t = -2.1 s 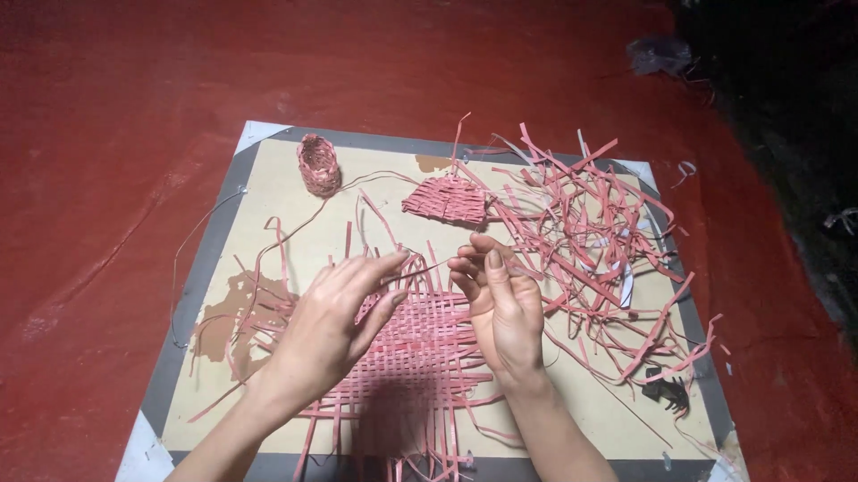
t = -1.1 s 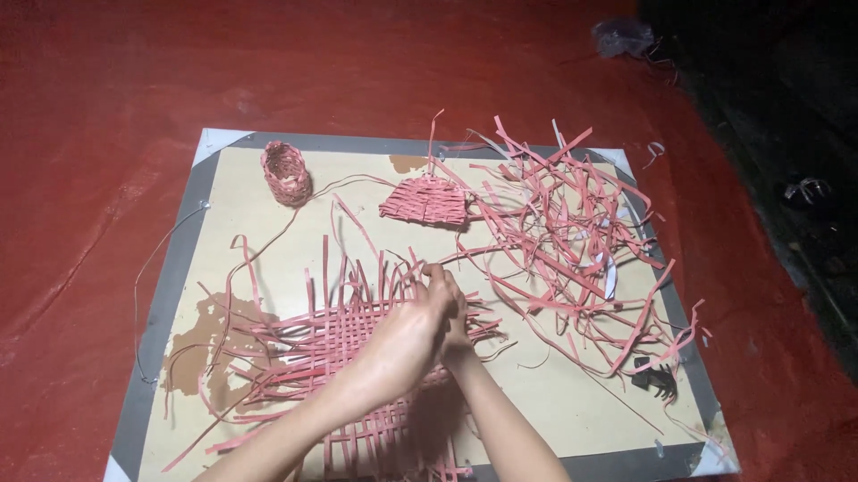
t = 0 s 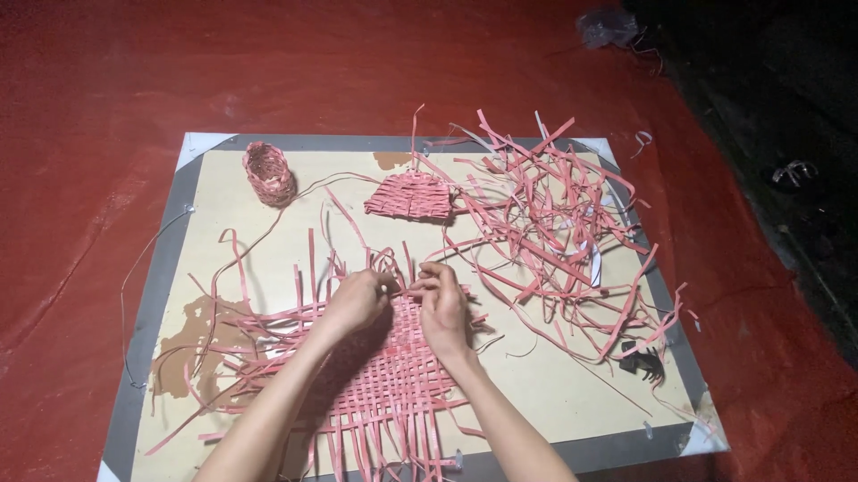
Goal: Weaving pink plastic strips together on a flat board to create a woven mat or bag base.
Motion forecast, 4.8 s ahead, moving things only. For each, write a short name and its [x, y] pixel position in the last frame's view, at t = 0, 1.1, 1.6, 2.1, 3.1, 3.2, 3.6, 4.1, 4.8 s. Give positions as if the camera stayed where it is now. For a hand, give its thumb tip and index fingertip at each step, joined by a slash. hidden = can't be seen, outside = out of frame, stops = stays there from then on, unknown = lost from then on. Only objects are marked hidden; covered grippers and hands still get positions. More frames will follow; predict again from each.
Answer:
single pink plastic strip: [409, 288] [394, 280] [411, 276] [401, 277] [392, 283] [385, 280] [329, 278] [361, 288] [352, 283]
left hand: [385, 302]/[396, 299] [382, 301]/[393, 283] [391, 307]/[407, 299] [395, 299]/[403, 292] [397, 301]/[405, 294] [394, 298]/[411, 285] [380, 308]/[374, 297] [364, 287]/[370, 299] [376, 296]/[374, 295]
right hand: [434, 299]/[423, 275] [399, 296]/[393, 282] [407, 291]/[404, 287] [407, 286]/[406, 281] [402, 294]/[394, 283] [400, 299]/[396, 285] [390, 297]/[390, 285] [402, 287]/[400, 287] [407, 289]/[403, 277]

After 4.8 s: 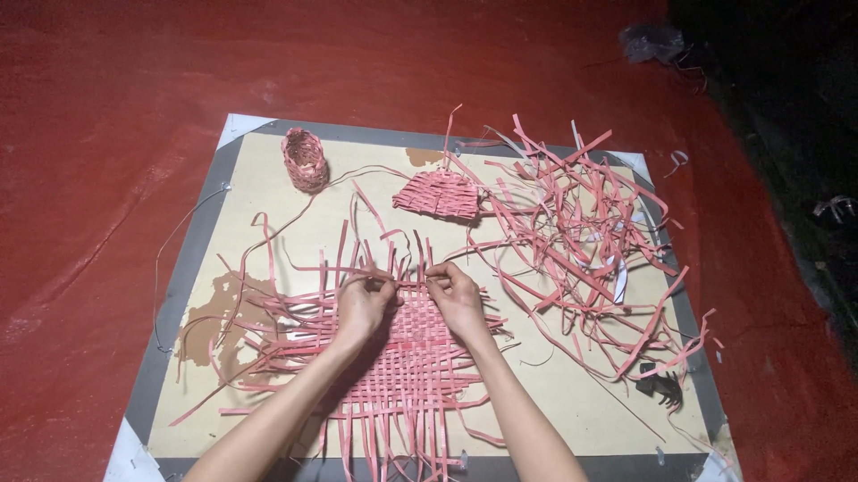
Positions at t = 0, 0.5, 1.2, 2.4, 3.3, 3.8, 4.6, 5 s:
single pink plastic strip: [375, 274] [370, 279] [400, 254] [405, 245] [402, 237] [408, 253] [381, 238] [399, 264]
left hand: [398, 289]/[396, 288] [388, 292]/[391, 289] [391, 289]/[404, 280] [414, 240]/[389, 241] [403, 267]/[409, 247] [396, 265]/[396, 260] [394, 260]/[388, 251] [407, 267]/[409, 258]
right hand: [429, 285]/[426, 274] [415, 283]/[398, 283] [409, 280]/[404, 273] [411, 279]/[411, 275] [412, 277]/[411, 275] [413, 273]/[410, 272] [409, 276]/[415, 270] [414, 276]/[418, 274]

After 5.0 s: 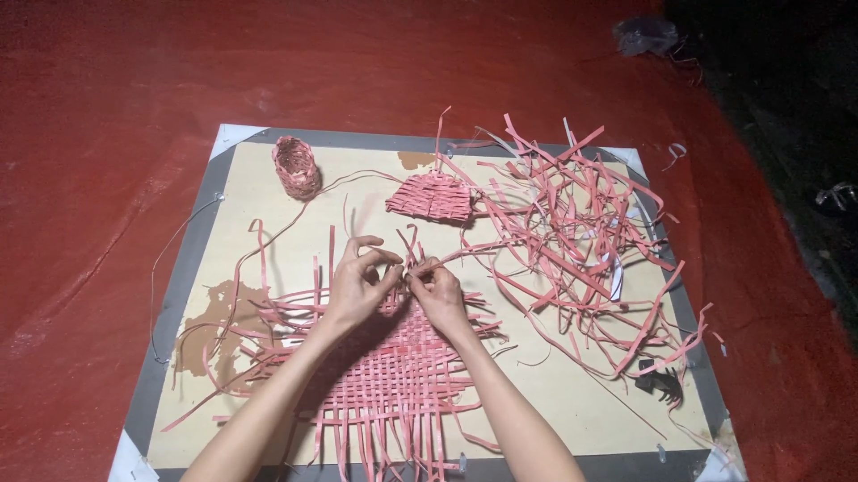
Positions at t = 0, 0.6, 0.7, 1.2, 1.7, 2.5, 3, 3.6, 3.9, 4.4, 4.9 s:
single pink plastic strip: [391, 269] [365, 282] [364, 283] [365, 279] [372, 268] [364, 269] [354, 268] [363, 281] [348, 289] [345, 280] [352, 285]
left hand: [399, 272]/[401, 263] [345, 291]/[356, 292] [342, 290]/[352, 281] [364, 293]/[369, 269] [380, 282]/[380, 282] [361, 271]/[339, 263] [367, 263]/[349, 257] [350, 289]/[363, 280] [331, 290]/[352, 294] [351, 300]/[349, 280] [363, 291]/[357, 283]
right hand: [407, 280]/[411, 278] [411, 274]/[419, 274] [404, 275]/[412, 283] [388, 276]/[383, 272] [393, 277]/[387, 275] [386, 287]/[389, 283] [389, 287]/[389, 282] [386, 283]/[390, 278] [393, 276]/[399, 265] [365, 285]/[360, 280] [368, 285]/[365, 280]

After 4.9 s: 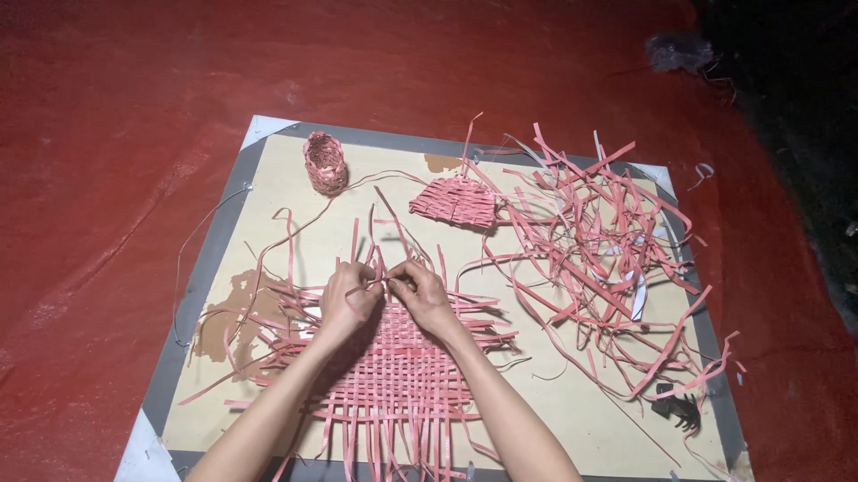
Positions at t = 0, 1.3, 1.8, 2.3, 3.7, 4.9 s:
left hand: [381, 289]/[375, 281] [375, 293]/[372, 280] [376, 285]/[373, 273] [381, 292]/[381, 281] [363, 285]/[362, 284] [368, 295]/[367, 293]

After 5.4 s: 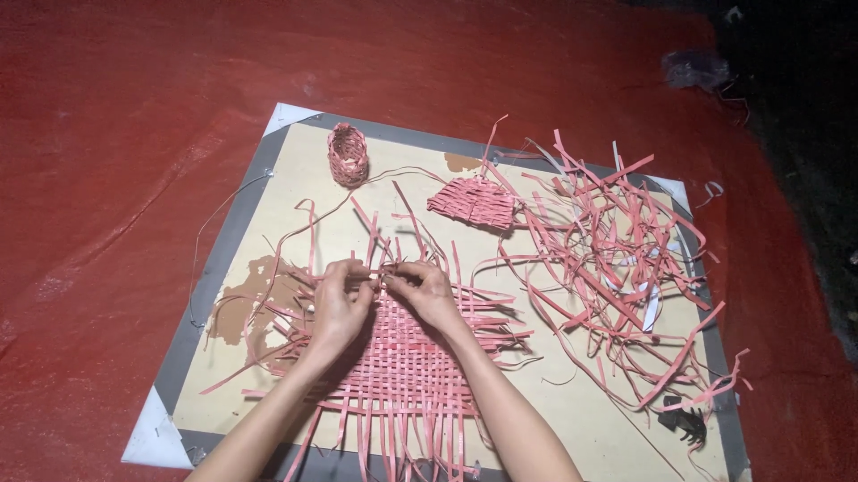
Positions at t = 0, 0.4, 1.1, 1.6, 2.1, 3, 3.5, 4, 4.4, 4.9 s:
single pink plastic strip: [375, 273] [373, 274] [376, 277] [381, 284] [379, 285] [368, 269] [362, 274] [355, 272] [359, 261] [365, 259]
left hand: [366, 289]/[368, 276] [358, 285]/[367, 271] [343, 304]/[357, 318] [378, 263]/[379, 265] [382, 263]/[377, 265] [348, 292]/[361, 286] [349, 283]/[356, 270] [384, 375]/[384, 367] [354, 274]/[347, 273] [361, 272]/[357, 277]
right hand: [385, 283]/[388, 277] [390, 279]/[397, 256] [382, 278]/[378, 273] [385, 282]/[382, 277] [382, 281]/[379, 274] [375, 286]/[376, 271] [377, 281]/[367, 268] [370, 274]/[369, 273] [372, 278]/[371, 274] [373, 269]/[375, 271]

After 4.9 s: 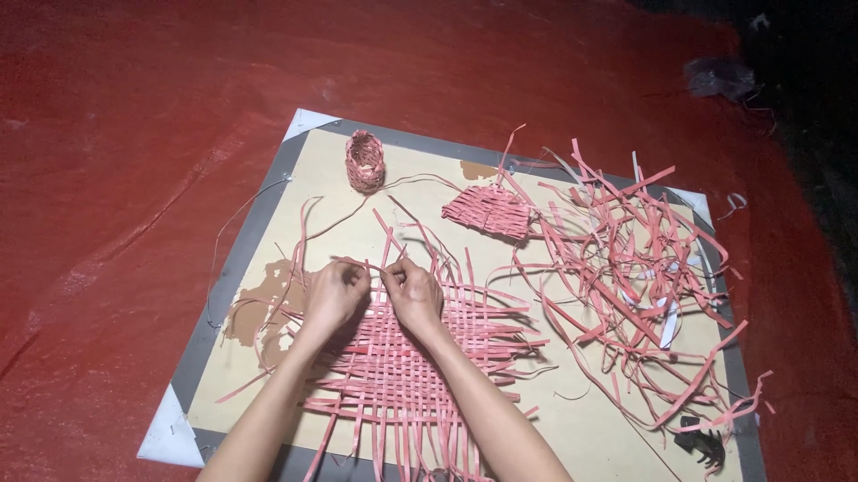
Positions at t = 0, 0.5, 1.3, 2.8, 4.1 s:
single pink plastic strip: [373, 266] [370, 276] [356, 288] stops
left hand: [369, 280]/[365, 284] [354, 281]/[366, 264] [384, 422]/[333, 394] [373, 436]/[339, 398] [375, 437]/[350, 400]
right hand: [381, 277]/[383, 279] [386, 284]/[383, 274] [373, 315]/[362, 295] [364, 340]/[347, 328] [367, 341]/[353, 307]

